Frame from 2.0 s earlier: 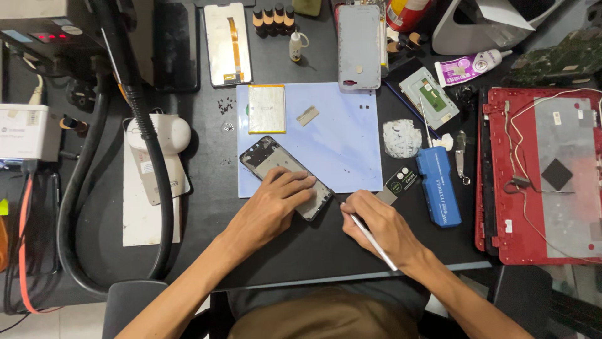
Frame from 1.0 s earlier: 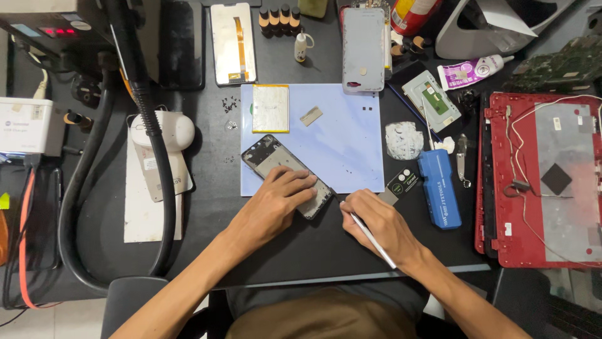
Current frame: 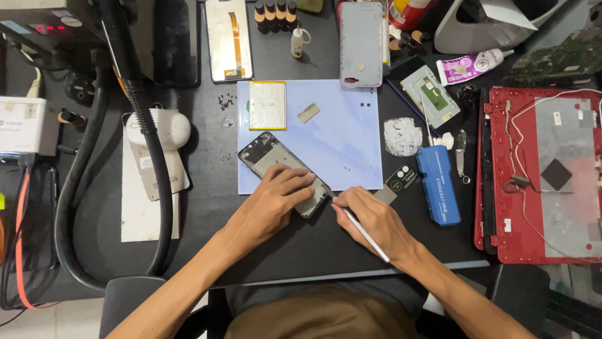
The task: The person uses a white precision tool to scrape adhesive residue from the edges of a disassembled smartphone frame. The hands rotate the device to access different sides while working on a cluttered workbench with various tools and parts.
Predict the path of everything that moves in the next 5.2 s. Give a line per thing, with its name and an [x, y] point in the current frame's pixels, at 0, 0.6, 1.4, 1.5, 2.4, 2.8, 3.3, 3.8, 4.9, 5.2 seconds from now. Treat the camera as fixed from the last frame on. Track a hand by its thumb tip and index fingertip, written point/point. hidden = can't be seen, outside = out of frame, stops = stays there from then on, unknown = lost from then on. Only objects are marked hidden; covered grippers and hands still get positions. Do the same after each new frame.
white precision knife: [359, 226] [359, 225] [369, 218] [369, 225] [363, 230] [361, 223] stops
right hand: [338, 212]/[342, 204] [337, 210]/[342, 202] [349, 205]/[352, 194] [345, 211]/[351, 203] [342, 214]/[347, 207] [340, 213]/[343, 202] [338, 209]/[341, 200] [337, 210]/[340, 201] stops

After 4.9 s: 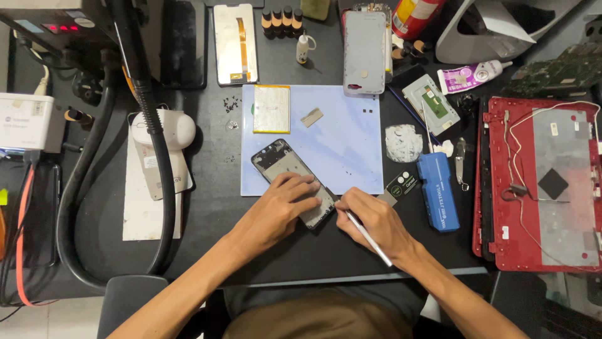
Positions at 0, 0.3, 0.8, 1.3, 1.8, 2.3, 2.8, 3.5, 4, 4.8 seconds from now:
black and silver smartphone frame: [293, 184] [293, 184] [294, 184] [297, 183] [302, 182] stops
white precision knife: [362, 229] [361, 230] [362, 231] [384, 205] [376, 196] [351, 198] [351, 196] [379, 186] [375, 191] [362, 196]
left hand: [292, 215]/[317, 201] [295, 215]/[317, 201] [295, 214]/[317, 201] [305, 216]/[323, 198] [316, 217]/[335, 201] [310, 220]/[329, 199] [309, 219]/[330, 200] [313, 212]/[333, 195] [310, 217]/[331, 197] [311, 217]/[332, 197]
right hand: [339, 214]/[343, 205] [337, 214]/[344, 206] [338, 212]/[346, 207] [363, 189]/[359, 184] [341, 197]/[339, 185] [337, 191]/[339, 181] [336, 197]/[342, 186] [358, 174]/[364, 176] [343, 194]/[345, 185] [343, 192]/[344, 182]

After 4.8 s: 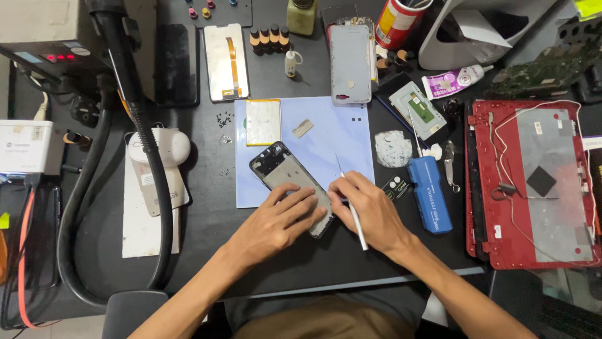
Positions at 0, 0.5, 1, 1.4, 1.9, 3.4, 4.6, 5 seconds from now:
white precision knife: [352, 203] [355, 199] [368, 227] [370, 232] [384, 237] [365, 242] [355, 232] [354, 230]
left hand: [303, 227]/[323, 205] [302, 227]/[322, 206] [292, 221]/[315, 201] [291, 221]/[313, 202] [286, 221]/[310, 203] [283, 225]/[307, 204] [285, 222]/[310, 207] [286, 221]/[312, 206]
right hand: [334, 200]/[334, 191] [337, 201]/[342, 194] [356, 222]/[359, 211] [359, 224]/[364, 218] [368, 230]/[363, 205] [346, 233]/[351, 226] [338, 223]/[340, 215] [337, 223]/[341, 215]

